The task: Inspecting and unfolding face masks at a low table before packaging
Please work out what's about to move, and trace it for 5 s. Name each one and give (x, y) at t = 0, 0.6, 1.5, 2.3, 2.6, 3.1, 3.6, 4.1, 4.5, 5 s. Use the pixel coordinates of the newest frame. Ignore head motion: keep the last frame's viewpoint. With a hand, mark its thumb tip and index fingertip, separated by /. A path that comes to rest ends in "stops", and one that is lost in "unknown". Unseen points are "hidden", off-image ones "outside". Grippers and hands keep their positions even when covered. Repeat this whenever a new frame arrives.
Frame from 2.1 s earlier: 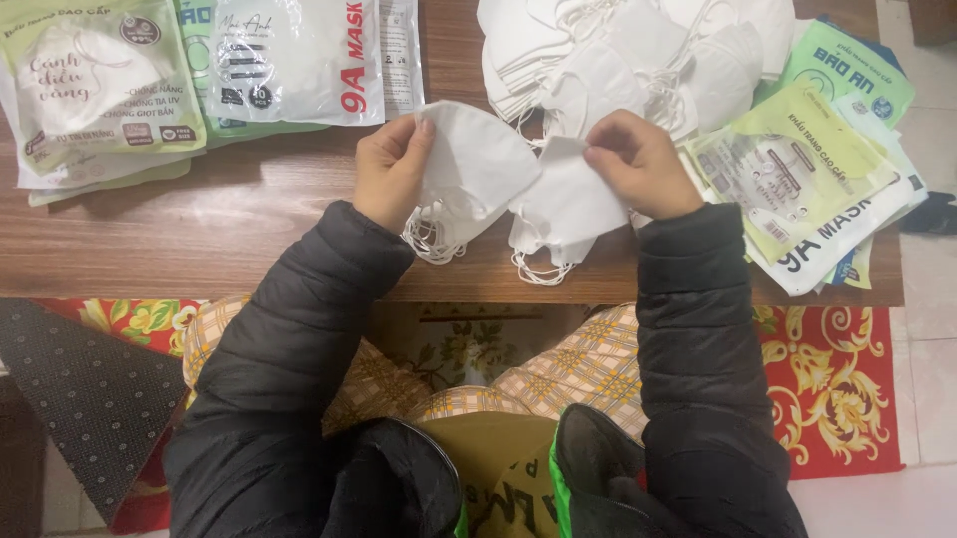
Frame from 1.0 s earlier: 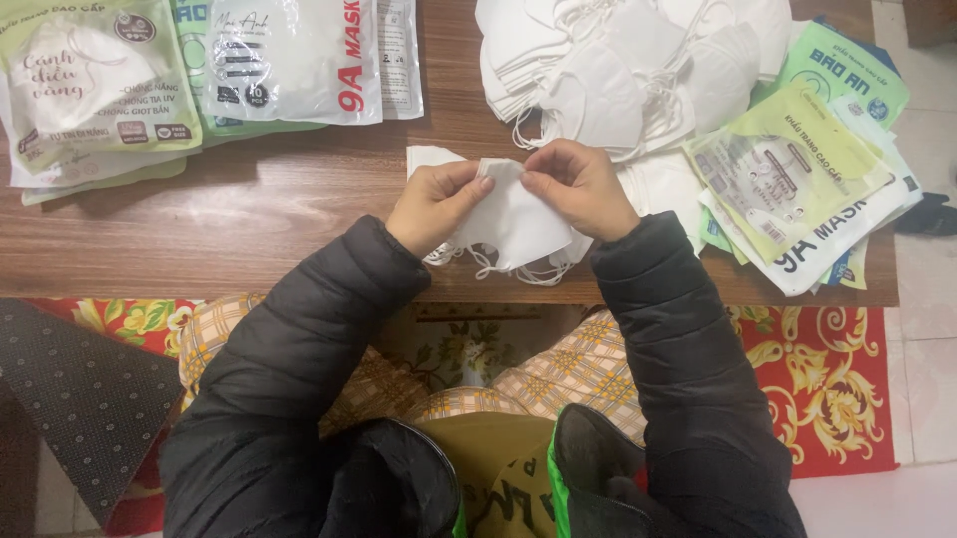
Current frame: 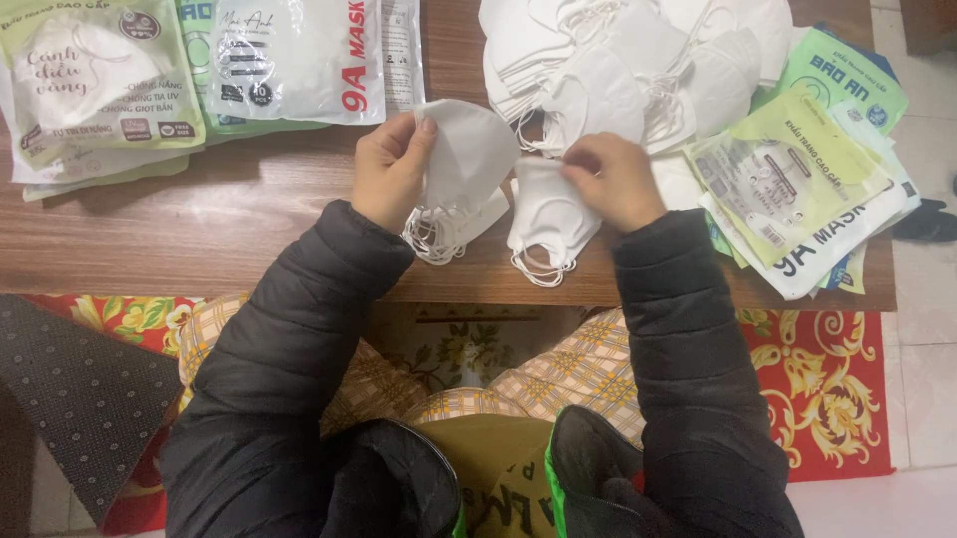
bunch of white face masks: (464, 152) (486, 194) (495, 184) (482, 164) (471, 157) (496, 195) (505, 203) (502, 207) (492, 184) (489, 183)
white face mask: (553, 197) (531, 204) (504, 184) hidden hidden hidden hidden hidden hidden hidden
white face mask: hidden hidden (561, 234) (552, 221) (567, 187) (527, 200) (515, 207) hidden hidden hidden
left hand: (431, 122)/(442, 118) (480, 162)/(490, 151) (473, 156)/(480, 141) (455, 133)/(455, 120) (445, 128)/(446, 115) (478, 162)/(483, 145) (487, 173)/(494, 153) (495, 182)/(497, 156) (465, 160)/(468, 138) (460, 159)/(463, 142)
right hand: (567, 172)/(566, 161) (548, 171)/(553, 158) (545, 166)/(551, 154) (553, 208)/(561, 193) (571, 178)/(584, 140) (543, 182)/(546, 166) (524, 187)/(530, 173) (514, 192)/(522, 182) (609, 120)/(643, 75) (623, 109)/(638, 98)

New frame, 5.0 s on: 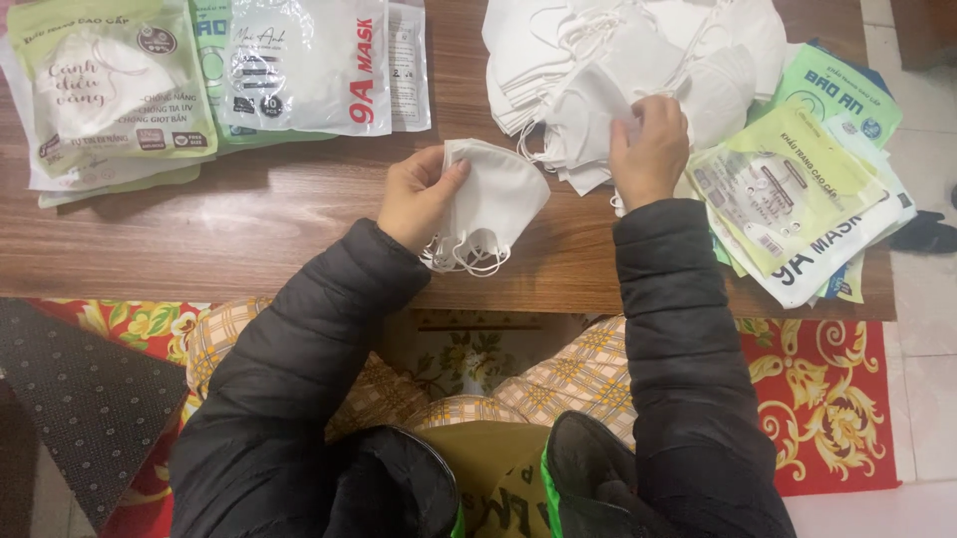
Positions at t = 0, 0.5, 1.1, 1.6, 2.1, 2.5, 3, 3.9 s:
bunch of white face masks: (490, 194) (485, 190) (505, 221) (502, 224) (501, 200) (491, 192) (482, 184) (504, 223)
white face mask: (592, 114) (583, 135) (520, 226) (510, 226) hidden hidden hidden hidden
white face mask: hidden hidden (590, 121) (590, 121) (590, 121) (582, 134) (549, 199) (510, 224)
left hand: (462, 170)/(465, 154) (468, 161)/(467, 147) (494, 188)/(502, 172) (505, 201)/(503, 179) (480, 171)/(477, 156) (475, 165)/(473, 149) (470, 164)/(468, 148) (505, 197)/(503, 177)
right hand: (620, 124)/(634, 113) (626, 157)/(609, 131) (531, 207)/(530, 200) (524, 204)/(531, 198) (597, 153)/(626, 100) (622, 132)/(604, 110) (586, 177)/(582, 164) (523, 199)/(527, 193)

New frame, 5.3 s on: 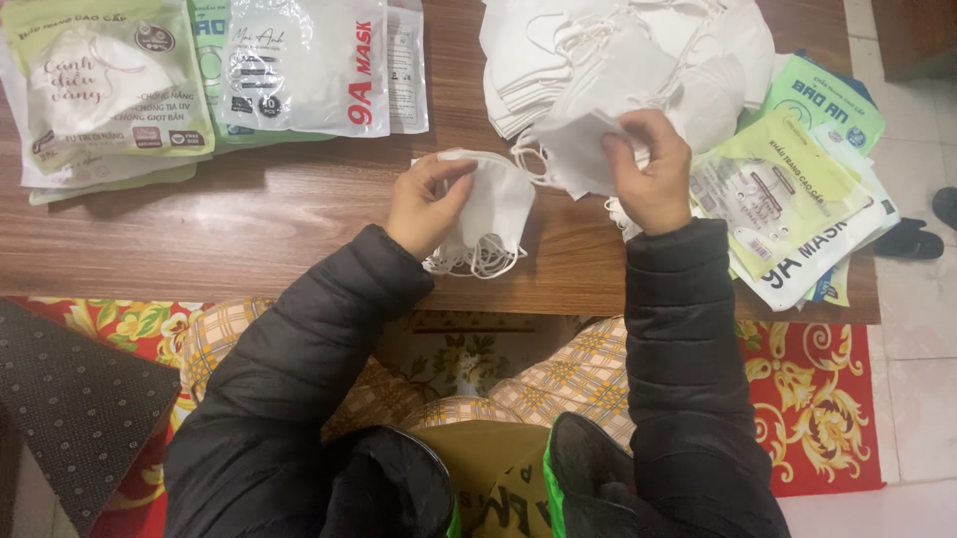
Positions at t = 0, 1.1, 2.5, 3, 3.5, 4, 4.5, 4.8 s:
bunch of white face masks: (486, 200) (499, 226) (494, 206) (393, 124) (396, 130) (428, 149) (455, 175) (457, 179)
stack of white face masks: (471, 239) (471, 239) (471, 239) (460, 214) (453, 227) (557, 163) (549, 153) (536, 145)
white face mask: (580, 149) (505, 226) hidden hidden hidden hidden hidden hidden
left hand: (470, 182)/(475, 166) (497, 194)/(502, 190) (479, 180)/(483, 178) (304, 93)/(314, 86) (308, 96)/(324, 85) (371, 114)/(376, 102) (431, 137)/(438, 134) (434, 142)/(440, 138)
right hand: (603, 132)/(610, 123) (506, 203)/(517, 190) (551, 154)/(556, 156) (490, 220)/(507, 153) (476, 230)/(481, 189) (586, 174)/(630, 110) (595, 163)/(620, 111) (599, 159)/(612, 131)

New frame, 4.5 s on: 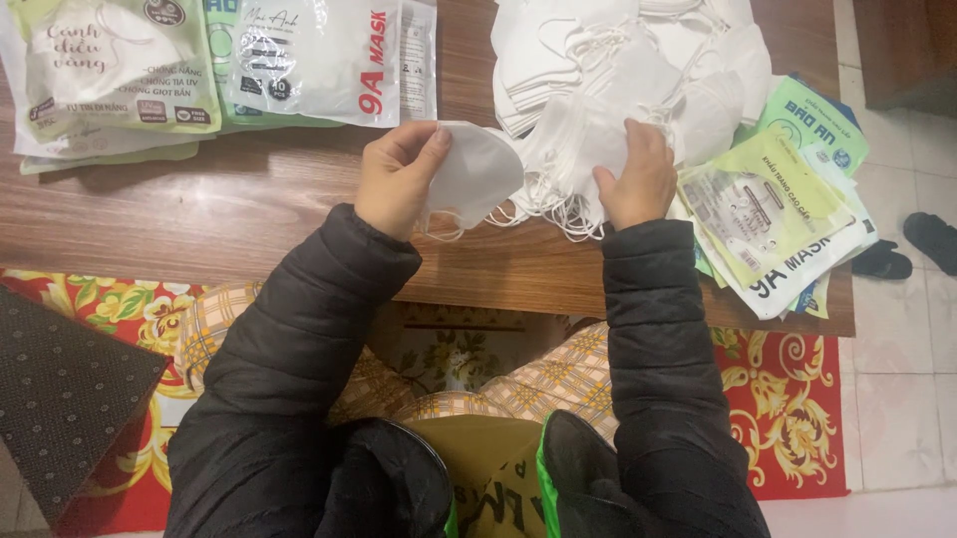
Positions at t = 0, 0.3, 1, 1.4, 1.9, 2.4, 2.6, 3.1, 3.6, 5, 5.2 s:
bunch of white face masks: (470, 172) (471, 176) (500, 216) (503, 223) (497, 217) (500, 226) (502, 228) (504, 229) (497, 221) (496, 199) (487, 192)
stack of white face masks: (571, 157) (548, 149) stops
white face mask: hidden (599, 157) (520, 219) (512, 225) hidden hidden hidden hidden hidden hidden hidden
left hand: (448, 133)/(455, 130) (451, 138)/(456, 134) (481, 171)/(489, 167) (485, 179)/(494, 172) (481, 174)/(494, 172) (487, 181)/(497, 180) (488, 181)/(499, 181) (500, 195)/(505, 181) (484, 181)/(495, 166) (467, 163)/(477, 152) (461, 160)/(469, 147)
right hand: (597, 171)/(625, 122) (601, 167)/(617, 141) (533, 186)/(539, 177) (522, 190)/(527, 182) (520, 178)/(523, 171) (520, 191)/(525, 189) (514, 193)/(526, 189) (511, 191)/(523, 187) (516, 178)/(505, 171) (597, 163)/(611, 162) (596, 162)/(617, 154)

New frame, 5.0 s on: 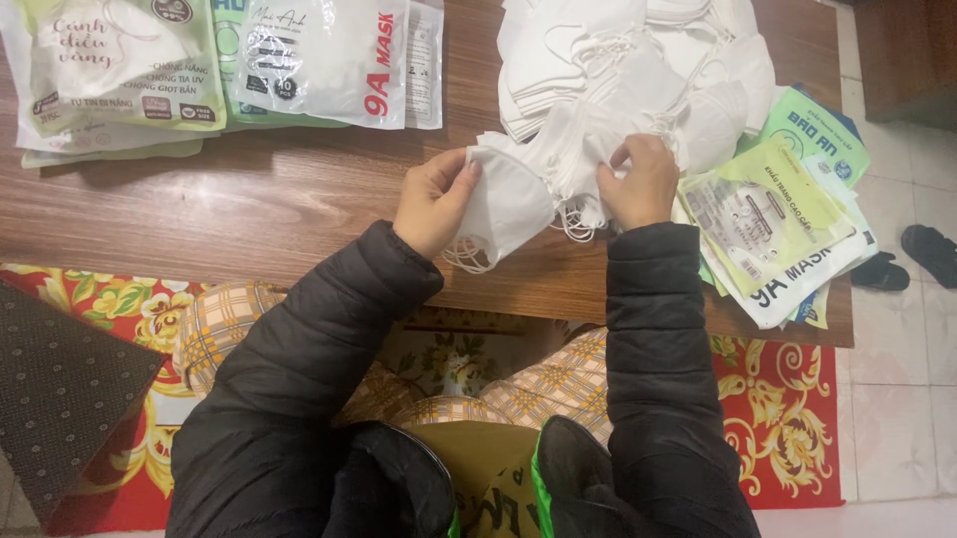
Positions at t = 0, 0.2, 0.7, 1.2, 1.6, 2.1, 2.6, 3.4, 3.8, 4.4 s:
bunch of white face masks: (504, 202) (495, 195) (497, 213) (509, 225) (510, 228) (509, 212) (504, 209) (493, 206) (503, 221) (511, 225)
white face mask: (595, 164) (584, 162) (522, 225) (517, 228) hidden hidden hidden hidden hidden hidden
white face mask: hidden hidden hidden hidden hidden (597, 166) (594, 162) (533, 221) (521, 230) hidden
left hand: (477, 165)/(486, 154) (471, 162)/(479, 149) (488, 171)/(498, 162) (488, 176)/(504, 173) (514, 193)/(516, 176) (489, 174)/(498, 166) (487, 174)/(496, 165) (488, 170)/(494, 159) (490, 173)/(503, 171) (505, 188)/(510, 174)
right hand: (602, 169)/(616, 168) (602, 168)/(623, 161) (525, 194)/(537, 184) (517, 193)/(528, 190) (512, 192)/(525, 190) (600, 177)/(625, 148) (605, 176)/(618, 166) (543, 192)/(551, 163) (526, 195)/(532, 177) (520, 194)/(532, 180)

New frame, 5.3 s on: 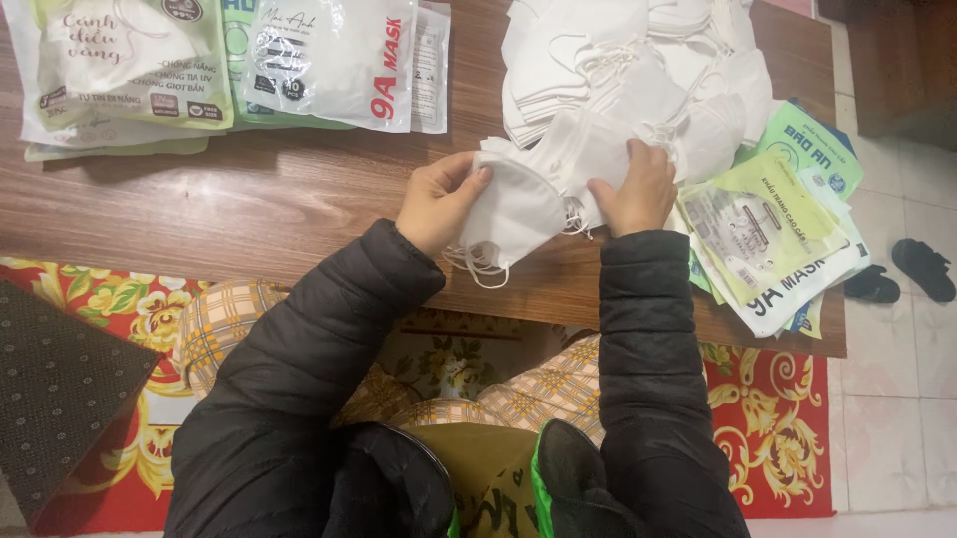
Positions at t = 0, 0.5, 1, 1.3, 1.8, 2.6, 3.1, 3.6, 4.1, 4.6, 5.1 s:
bunch of white face masks: (516, 206) (507, 200) (500, 195) (498, 192) (507, 225) (518, 233) (505, 222) (507, 202) (507, 197) (496, 197) (491, 206)
white face mask: (598, 167) (597, 171) (580, 213) (585, 242) (525, 243) (522, 241) hidden hidden hidden hidden hidden
white face mask: hidden hidden hidden hidden hidden hidden hidden hidden (597, 166) (608, 160) (535, 214)
left hand: (494, 170)/(499, 158) (488, 169)/(492, 155) (481, 164)/(485, 154) (476, 161)/(481, 150) (496, 179)/(503, 165) (522, 199)/(523, 176) (510, 185)/(514, 170) (490, 174)/(490, 156) (483, 180)/(477, 112) (472, 177)/(489, 159) (499, 170)/(503, 164)
right hand: (590, 183)/(628, 144) (593, 175)/(620, 154) (589, 194)/(597, 170) (624, 201)/(624, 197) (535, 202)/(536, 204) (535, 191)/(535, 195) (508, 218)/(522, 159) (584, 168)/(596, 145) (609, 177)/(636, 151) (637, 153)/(647, 143) (561, 184)/(574, 168)

